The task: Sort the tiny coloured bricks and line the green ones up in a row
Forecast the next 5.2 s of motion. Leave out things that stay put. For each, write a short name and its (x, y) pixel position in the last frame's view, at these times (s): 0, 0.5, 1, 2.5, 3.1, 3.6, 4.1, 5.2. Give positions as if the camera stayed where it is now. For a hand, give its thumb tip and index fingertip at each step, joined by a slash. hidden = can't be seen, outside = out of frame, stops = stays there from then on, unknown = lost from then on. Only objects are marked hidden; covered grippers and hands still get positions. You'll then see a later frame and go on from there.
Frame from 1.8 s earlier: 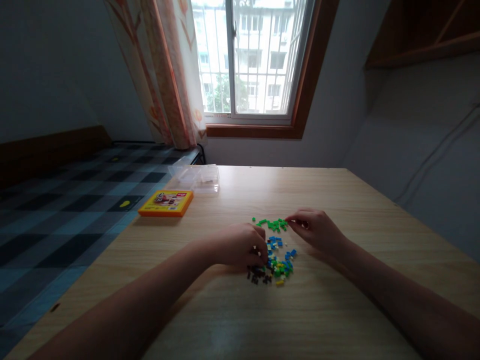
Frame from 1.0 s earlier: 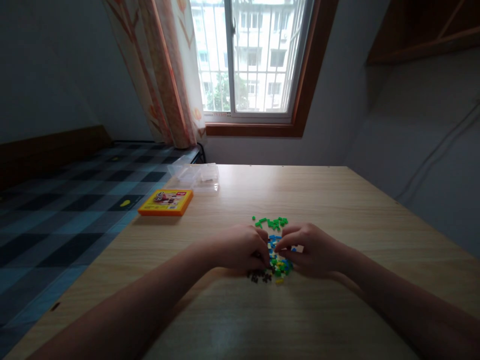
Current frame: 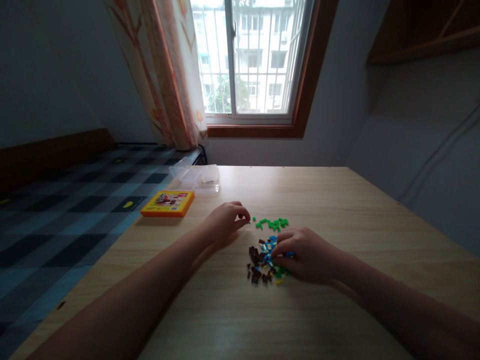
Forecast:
tiny green brick: (272, 258) (272, 257) (281, 229) hidden hidden hidden hidden hidden
left hand: (247, 221)/(249, 223) (248, 219)/(250, 221) (248, 218)/(249, 220) (264, 248)/(268, 251) (266, 266)/(273, 268) (267, 267)/(276, 268) (269, 266)/(276, 267) (264, 263)/(273, 267)
right hand: (278, 260)/(275, 264) (276, 258)/(273, 262) (285, 230)/(282, 233) (287, 265)/(281, 268) (289, 273)/(286, 279) (289, 278)/(285, 285) (285, 274)/(279, 279) (283, 267)/(280, 270)

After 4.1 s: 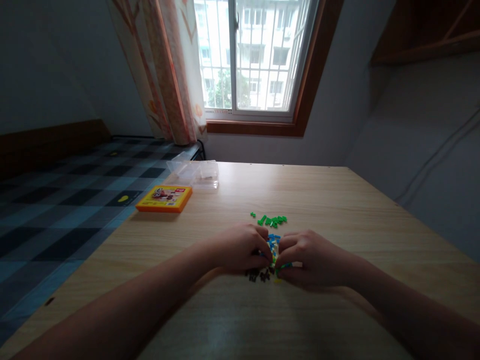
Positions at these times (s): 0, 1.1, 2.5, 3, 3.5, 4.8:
tiny green brick: hidden (270, 259) (268, 247) (250, 217) (252, 219) hidden
tiny green brick: hidden hidden (276, 259) (273, 261) (272, 262) (287, 232)
left hand: (267, 264)/(273, 266) (262, 262)/(271, 266) (267, 247)/(269, 249) (248, 217)/(249, 219) (251, 213)/(251, 214) (260, 230)/(262, 233)
right hand: (283, 273)/(277, 277) (282, 266)/(278, 269) (283, 264)/(277, 269) (278, 266)/(278, 268) (279, 264)/(277, 267) (291, 233)/(288, 236)

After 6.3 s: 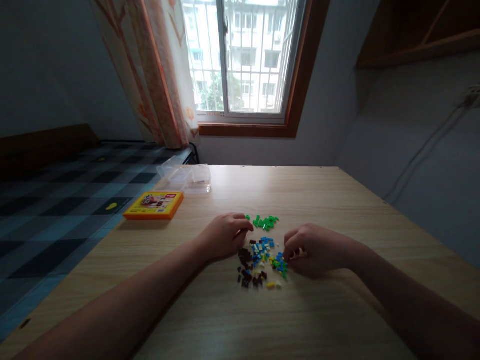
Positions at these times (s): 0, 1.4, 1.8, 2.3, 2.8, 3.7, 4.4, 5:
tiny green brick: (284, 266) (283, 268) (285, 260) (288, 237) (276, 224) hidden hidden hidden
tiny green brick: hidden hidden hidden (295, 266) (295, 266) (281, 222) stops
left hand: (245, 231)/(253, 234) (244, 232)/(252, 234) (243, 232)/(252, 234) (244, 233)/(253, 235) (243, 232)/(252, 234) (246, 232)/(255, 235) (248, 256)/(263, 262) (251, 258)/(262, 263)
right hand: (295, 264)/(289, 269) (288, 278)/(286, 271) (295, 267)/(291, 271) (292, 238)/(290, 240) (287, 226)/(285, 225) (284, 221)/(291, 226) (282, 258)/(268, 263) (276, 263)/(270, 266)

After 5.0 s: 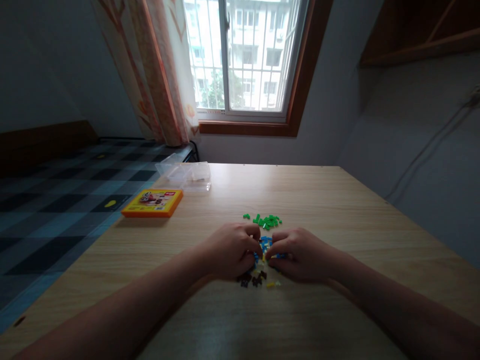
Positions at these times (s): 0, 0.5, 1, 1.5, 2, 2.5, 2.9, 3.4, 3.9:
tiny green brick: hidden hidden (261, 257) (261, 257) (261, 249) (252, 221) stops
tiny green brick: hidden (267, 260) (267, 259) (267, 258) (269, 249) (277, 220) (277, 221) hidden hidden
left hand: (250, 257)/(262, 262) (253, 258)/(259, 262) (255, 260)/(260, 262) (260, 258)/(263, 260) (258, 247)/(261, 249) (251, 222)/(252, 224) (242, 215)/(244, 217) (241, 216)/(241, 220) (241, 216)/(241, 221)
right hand: (276, 263)/(269, 266) (277, 261)/(270, 266) (277, 263)/(272, 268) (275, 259)/(272, 266) (273, 251)/(271, 256) (280, 222)/(276, 225) (285, 226)/(281, 228) (288, 267)/(281, 267) (287, 266)/(277, 270)

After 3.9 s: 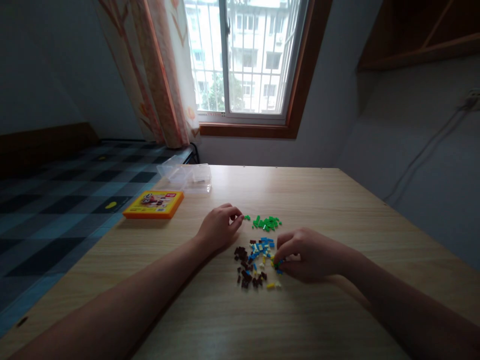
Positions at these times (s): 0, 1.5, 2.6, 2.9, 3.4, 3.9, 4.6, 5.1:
tiny green brick: hidden hidden (274, 261) (274, 261) (274, 261) (268, 259) (268, 261) (270, 248)
right hand: (287, 267)/(277, 271) (280, 260)/(276, 268) (282, 263)/(273, 261) (280, 266)/(269, 266) (280, 261)/(264, 258) (279, 262)/(266, 264) (274, 261)/(269, 269) (274, 251)/(269, 256)

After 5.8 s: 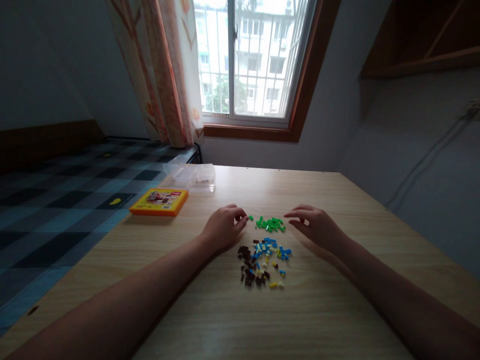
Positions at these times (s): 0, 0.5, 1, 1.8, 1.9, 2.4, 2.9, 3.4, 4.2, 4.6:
right hand: (290, 223)/(284, 221) (288, 252)/(286, 255) (282, 253)/(277, 257) (288, 251)/(285, 256) (289, 253)/(285, 259) (287, 252)/(280, 256) (290, 250)/(283, 256) (289, 252)/(280, 256) (288, 264)/(277, 268) (297, 267)/(287, 278)

